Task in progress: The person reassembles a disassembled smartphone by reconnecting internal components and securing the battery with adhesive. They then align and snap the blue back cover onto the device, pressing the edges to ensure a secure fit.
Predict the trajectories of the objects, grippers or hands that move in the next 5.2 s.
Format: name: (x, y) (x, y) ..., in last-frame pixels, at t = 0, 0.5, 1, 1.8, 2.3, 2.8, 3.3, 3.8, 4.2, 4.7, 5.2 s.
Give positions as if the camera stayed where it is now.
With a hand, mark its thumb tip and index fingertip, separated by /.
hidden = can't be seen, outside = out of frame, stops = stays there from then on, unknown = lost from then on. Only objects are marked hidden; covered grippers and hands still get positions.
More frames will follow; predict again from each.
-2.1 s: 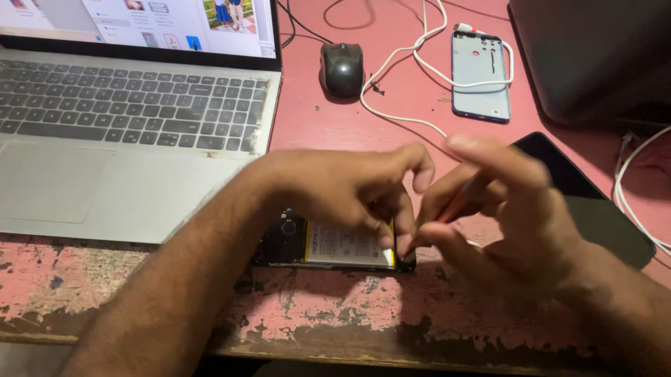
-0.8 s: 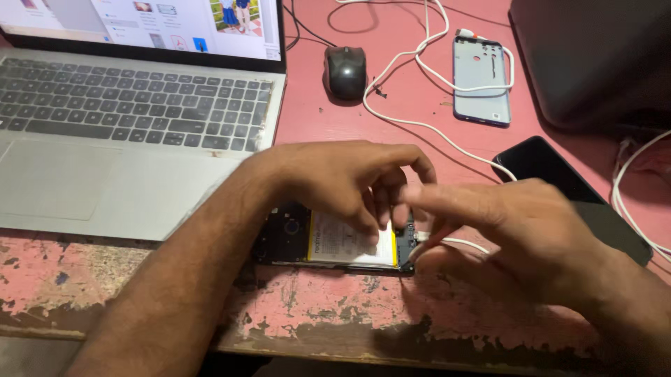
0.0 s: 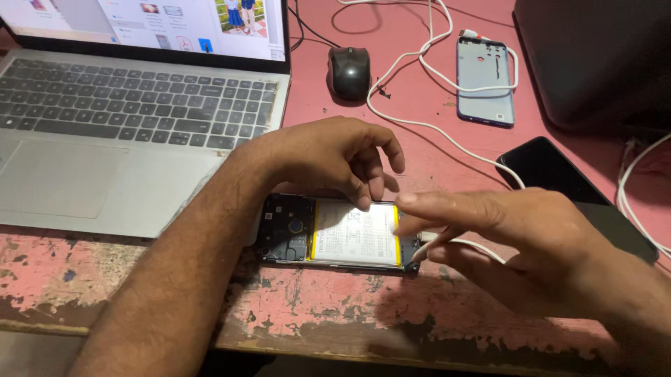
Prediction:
orange precision screwdriver: (446, 237) (445, 240) (492, 141) (406, 195) stops
blue phone back cover: (485, 81) (485, 81) (485, 81) (476, 87) (393, 148) (433, 187) (460, 186) (456, 185) (457, 198) stops
left hand: (363, 207)/(395, 174) (358, 211)/(367, 165) (370, 201)/(370, 176) (392, 134)/(368, 128) (386, 110)/(391, 109) (420, 144)/(417, 118) (452, 148)/(434, 101) (452, 141)/(437, 100) (456, 156)/(445, 120) (455, 158)/(446, 118) (456, 153)/(441, 115)
right hand: (434, 261)/(410, 201) (419, 266)/(399, 201) (471, 143)/(483, 128) (483, 128)/(486, 119) (413, 226)/(405, 211) (447, 155)/(438, 148) (453, 150)/(442, 146) (457, 146)/(447, 121) (458, 151)/(449, 139) (458, 159)/(452, 149) (457, 157)/(449, 144)

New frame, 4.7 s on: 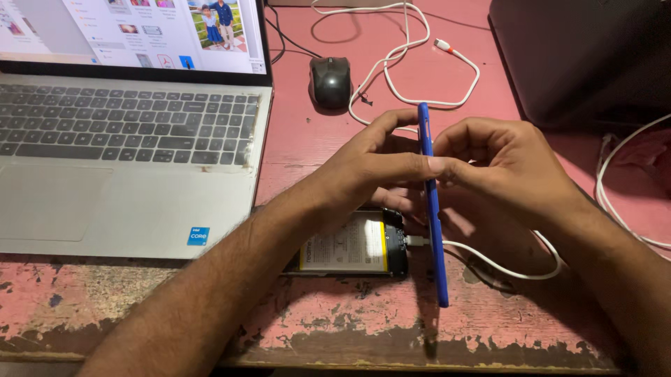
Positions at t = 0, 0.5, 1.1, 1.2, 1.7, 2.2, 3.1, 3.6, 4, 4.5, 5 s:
smartphone body with white and yellow battery: (331, 246) (331, 246) (331, 246) (331, 246) (331, 246) (331, 246) (362, 248) (561, 75) (443, 108) (428, 136) (420, 143)
blue phone back cover: (433, 203) (433, 198) (432, 195) (433, 192) (432, 192) (346, 83) (312, 55) (364, 100) (403, 140) (408, 150) (409, 150)
white charging cable: (551, 251) (551, 251) (551, 251) (551, 251) (551, 251) (551, 251) (551, 251) (528, 214) (557, 254) (550, 295) (549, 300)
left hand: (434, 163)/(425, 124) (434, 159)/(421, 122) (431, 155)/(415, 114) (429, 151)/(412, 111) (429, 152)/(408, 106) (315, 46)/(324, 46) (264, 15)/(275, 21) (339, 62)/(332, 44) (383, 102)/(376, 72) (393, 114)/(382, 86) (394, 116)/(381, 77)
right hand: (440, 163)/(434, 153) (439, 161)/(431, 149) (435, 163)/(431, 153) (438, 157)/(430, 151) (424, 184)/(432, 172) (465, 149)/(474, 147) (396, 279)/(379, 229) (572, 113)/(511, 100) (485, 140)/(464, 105) (449, 161)/(430, 116) (414, 204)/(408, 126)

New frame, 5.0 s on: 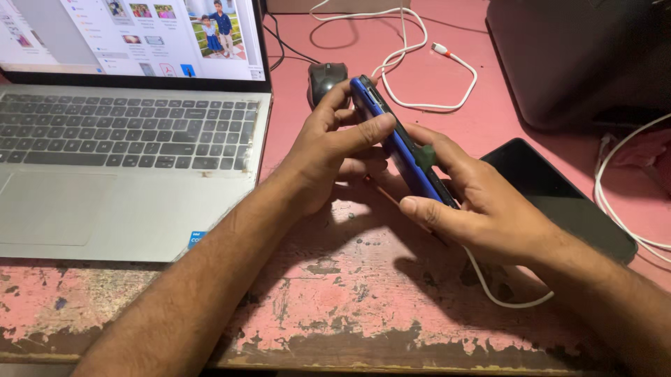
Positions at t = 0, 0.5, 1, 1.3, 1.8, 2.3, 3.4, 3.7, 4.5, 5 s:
orange precision screwdriver: (398, 206) (398, 206) (398, 206) (398, 206) (389, 201) (540, 113) (536, 153) (463, 173) (462, 185) (452, 195)
smartphone body with white and yellow battery: (411, 148) (406, 151) (409, 154) (407, 147) (402, 142) (401, 141) (404, 144) (402, 142) (395, 145) (385, 150)
blue phone back cover: (401, 155) (398, 159) (401, 165) (398, 157) (393, 151) (393, 151) (395, 154) (394, 154) (390, 151) (381, 155)
white charging cable: (540, 302) (543, 300) (550, 293) (557, 272) (536, 238) (536, 238) (540, 243) (523, 291) (515, 292) (505, 287)
left hand: (385, 122)/(373, 84) (386, 125)/(374, 90) (389, 128)/(367, 103) (386, 120)/(355, 96) (375, 116)/(347, 101) (374, 117)/(349, 100) (376, 118)/(349, 102) (378, 116)/(345, 98) (310, 79)/(341, 109) (325, 87)/(335, 102)
right hand: (407, 208)/(400, 131) (412, 213)/(401, 136) (425, 207)/(402, 140) (430, 200)/(423, 129) (424, 236)/(407, 210) (496, 156)/(492, 158) (471, 138)/(464, 124) (418, 179)/(430, 148) (418, 183)/(434, 158) (410, 197)/(427, 167)

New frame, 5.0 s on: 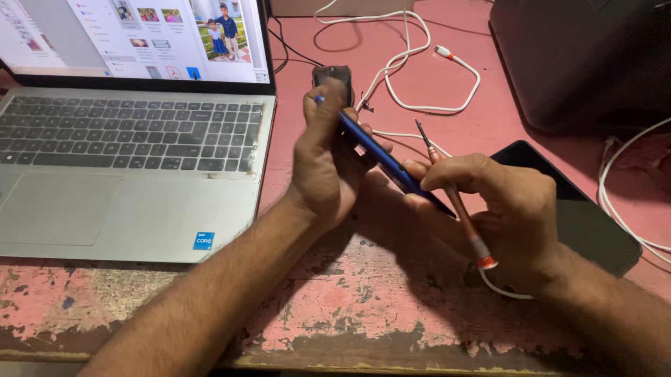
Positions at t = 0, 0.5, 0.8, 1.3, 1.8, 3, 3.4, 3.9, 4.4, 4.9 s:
orange precision screwdriver: (455, 199) (453, 193) (459, 194) (516, 137) (471, 157) (475, 153) (486, 181) (533, 124) (500, 145) (475, 162)
smartphone body with white and yellow battery: (388, 153) (380, 155) (360, 146) (389, 118) (366, 111) (366, 116) (388, 130) (409, 120) (405, 141) (410, 150)
blue phone back cover: (384, 158) (376, 159) (356, 150) (389, 118) (366, 111) (366, 115) (388, 130) (409, 100) (408, 122) (412, 135)
white charging cable: (508, 293) (499, 288) (515, 275) (540, 254) (516, 254) (526, 272) (535, 267) stops
left hand: (327, 89)/(338, 104) (359, 119)/(327, 97) (329, 102)/(297, 92) (367, 126)/(322, 60) (350, 117)/(300, 69) (341, 114)/(301, 85) (336, 113)/(322, 105) (356, 101)/(350, 82) (375, 124)/(384, 109) (393, 140)/(399, 128)
right hand: (413, 201)/(430, 171) (403, 204)/(432, 172) (405, 200)/(436, 166) (455, 139)/(473, 118) (429, 166)/(442, 149) (427, 171)/(453, 138) (455, 157)/(462, 160) (489, 117)/(520, 99) (462, 136)/(480, 122) (442, 157)/(457, 143)

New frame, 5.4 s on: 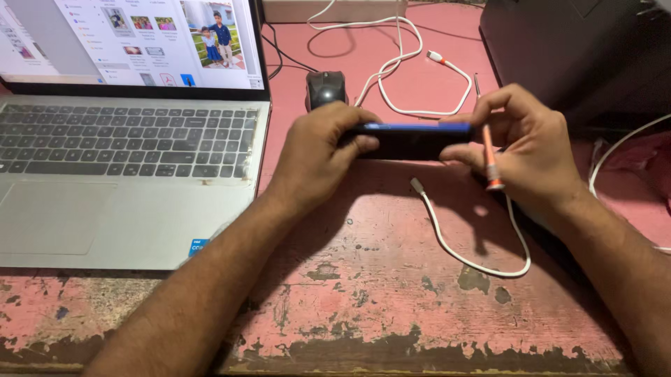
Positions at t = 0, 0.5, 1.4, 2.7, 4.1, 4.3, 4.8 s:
orange precision screwdriver: (486, 138) (518, 127) (511, 132) (481, 169) (489, 178) (480, 179) (474, 182)
smartphone body with white and yellow battery: (404, 142) (416, 109) (451, 76) (390, 133) (405, 185) (401, 188) (395, 194)
blue phone back cover: (404, 128) (417, 82) (416, 56) (398, 113) (405, 185) (401, 188) (395, 194)
left hand: (376, 143)/(378, 127) (371, 117)/(368, 96) (388, 146)/(381, 126) (416, 175)/(416, 154) (404, 153)/(408, 132) (404, 155)/(405, 136) (402, 144)/(405, 134)
right hand: (451, 155)/(473, 126) (472, 119)/(475, 98) (455, 134)/(457, 113) (428, 166)/(441, 149) (451, 164)/(459, 161) (452, 170)/(457, 166) (444, 178)/(450, 170)

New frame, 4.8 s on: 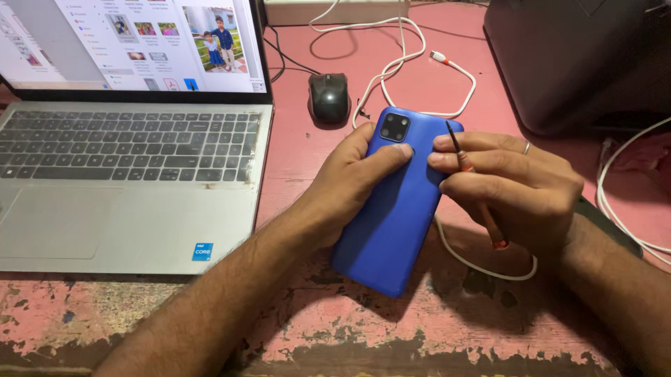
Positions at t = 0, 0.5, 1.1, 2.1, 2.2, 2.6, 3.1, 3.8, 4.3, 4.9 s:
orange precision screwdriver: (475, 188) (471, 191) (470, 182) (486, 151) (485, 151) (481, 158) (474, 161) (480, 160) (470, 161) (477, 161)
smartphone body with white and yellow battery: (396, 200) (394, 206) (395, 203) (400, 211) (401, 215) (406, 232) (399, 231) (395, 223) (396, 227) (399, 222)
blue phone back cover: (396, 200) (394, 206) (395, 203) (400, 211) (401, 215) (406, 232) (399, 231) (395, 223) (396, 227) (399, 222)
left hand: (404, 150)/(406, 139) (404, 152)/(396, 151) (395, 145)/(403, 140) (402, 164)/(397, 158) (411, 176)/(402, 161) (422, 188)/(426, 161) (413, 172)/(418, 166) (408, 178)/(409, 161) (408, 177)/(412, 160) (402, 169)/(412, 159)
right hand: (445, 184)/(451, 176) (440, 185)/(445, 179) (449, 178)/(447, 168) (440, 162)/(451, 138) (438, 167)/(452, 135) (438, 178)/(454, 146) (431, 174)/(448, 148) (435, 163)/(449, 149) (433, 178)/(447, 147) (434, 171)/(447, 148)

